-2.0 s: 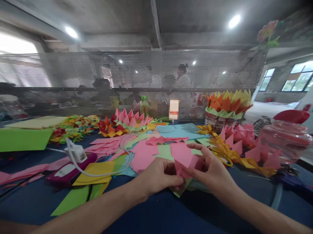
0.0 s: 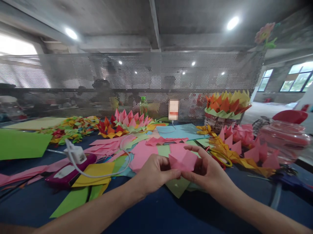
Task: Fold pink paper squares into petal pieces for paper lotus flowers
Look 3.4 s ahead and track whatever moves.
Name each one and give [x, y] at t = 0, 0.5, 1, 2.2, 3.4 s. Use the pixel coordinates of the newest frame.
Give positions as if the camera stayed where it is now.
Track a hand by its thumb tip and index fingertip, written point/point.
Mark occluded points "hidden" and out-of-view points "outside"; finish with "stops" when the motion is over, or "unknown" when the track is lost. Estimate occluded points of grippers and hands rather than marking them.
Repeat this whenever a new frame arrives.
pink folded paper petal: [182, 161] [182, 161] [181, 160] [179, 162] [177, 166]
left hand: [186, 173]/[183, 175] [186, 174]/[184, 174] [180, 176]/[180, 177] [180, 161]/[177, 162] [184, 162]/[182, 169]
right hand: [182, 170]/[184, 149] [186, 167]/[184, 148] [196, 159]/[189, 148] [189, 173]/[178, 172] [185, 167]/[186, 171]

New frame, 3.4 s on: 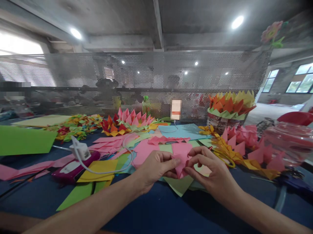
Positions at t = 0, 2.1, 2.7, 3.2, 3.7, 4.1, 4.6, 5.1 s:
pink folded paper petal: [180, 164] [185, 162] [186, 163] [184, 160] [183, 156] [176, 152] [173, 152] [171, 150]
left hand: [187, 160]/[184, 168] [189, 173]/[182, 179] [190, 173]/[179, 178] [182, 168]/[174, 172] [185, 166]/[174, 170] [185, 169]/[178, 172] [174, 151]/[171, 152] [173, 149]/[168, 153]
right hand: [187, 166]/[189, 170] [182, 170]/[185, 169] [185, 174]/[187, 162] [186, 168]/[187, 156] [187, 164]/[187, 154] [184, 152]/[184, 144] [181, 152]/[179, 144] [179, 154]/[179, 144]

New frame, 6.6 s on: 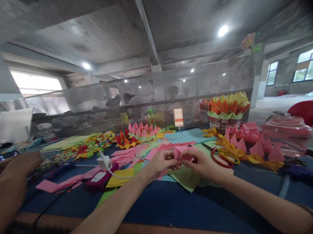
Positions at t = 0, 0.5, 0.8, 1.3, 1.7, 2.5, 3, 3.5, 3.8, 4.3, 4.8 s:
pink folded paper petal: [180, 153] [182, 150] [181, 150] [183, 146] [184, 145] [184, 148] [184, 148] [182, 146] [185, 148] stops
left hand: [184, 163]/[181, 161] [182, 157]/[180, 158] [183, 156]/[180, 157] [181, 154]/[179, 156] [181, 154]/[180, 155] unknown
right hand: [182, 161]/[180, 161] [181, 156]/[183, 161] [181, 155]/[183, 155] [184, 153]/[182, 152] [185, 154]/[179, 151] [187, 156]/[177, 155] [187, 156]/[178, 155] [186, 150]/[191, 138] [179, 158]/[180, 157] [181, 155]/[184, 160] [182, 154]/[191, 163]

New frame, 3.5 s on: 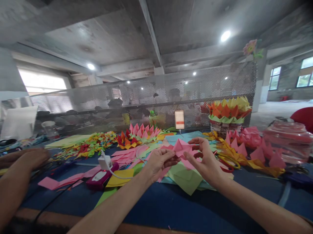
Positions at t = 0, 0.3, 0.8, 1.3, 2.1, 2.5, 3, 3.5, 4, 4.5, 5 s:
pink folded paper petal: [182, 148] [185, 151] [186, 151] [186, 152] [186, 153] [181, 150] [185, 153] [183, 155] [183, 153] [181, 153] [177, 151]
left hand: [178, 151]/[176, 155] [181, 154]/[178, 157] [182, 155]/[180, 158] [183, 156]/[180, 160] [184, 158]/[182, 162] [180, 153]/[177, 159] [184, 156]/[181, 161] [183, 160]/[176, 164] [181, 156]/[177, 162] [183, 160]/[180, 159] [179, 157]/[176, 155]
right hand: [186, 153]/[191, 141] [179, 160]/[180, 160] [181, 157]/[184, 162] [182, 157]/[191, 166] [180, 159]/[188, 168] [183, 152]/[184, 163] [180, 157]/[186, 166] [179, 160]/[185, 168] [180, 159]/[185, 165] [180, 159]/[185, 166] [186, 159]/[182, 155]

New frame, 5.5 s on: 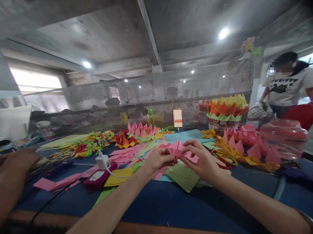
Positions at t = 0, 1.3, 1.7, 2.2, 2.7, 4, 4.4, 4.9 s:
pink folded paper petal: [177, 150] [178, 150] [180, 149] [181, 147] [182, 148] [180, 147] [183, 149] [183, 149]
left hand: [179, 157]/[174, 157] [181, 157]/[178, 157] [180, 158]/[179, 159] stops
right hand: [182, 156]/[181, 155] [180, 156]/[180, 157] [180, 156]/[178, 156] [183, 157]/[177, 155] [183, 157]/[177, 155] [184, 150]/[185, 146] [179, 157]/[183, 164] [179, 156]/[183, 165]

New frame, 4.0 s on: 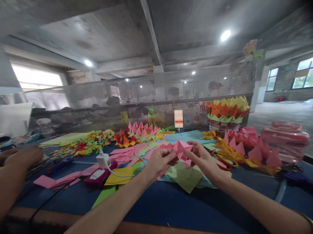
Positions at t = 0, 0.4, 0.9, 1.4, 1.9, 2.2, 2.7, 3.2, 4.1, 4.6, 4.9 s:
left hand: [181, 153]/[179, 159] [183, 155]/[180, 161] [182, 155]/[180, 160] [182, 157]/[180, 160] stops
right hand: [185, 151]/[186, 147] [180, 157]/[184, 165] [180, 156]/[184, 165] [180, 159]/[183, 166] [180, 158]/[184, 164] [180, 159]/[184, 164] [180, 161]/[181, 164] [179, 160]/[179, 162] [179, 161]/[179, 165] stops

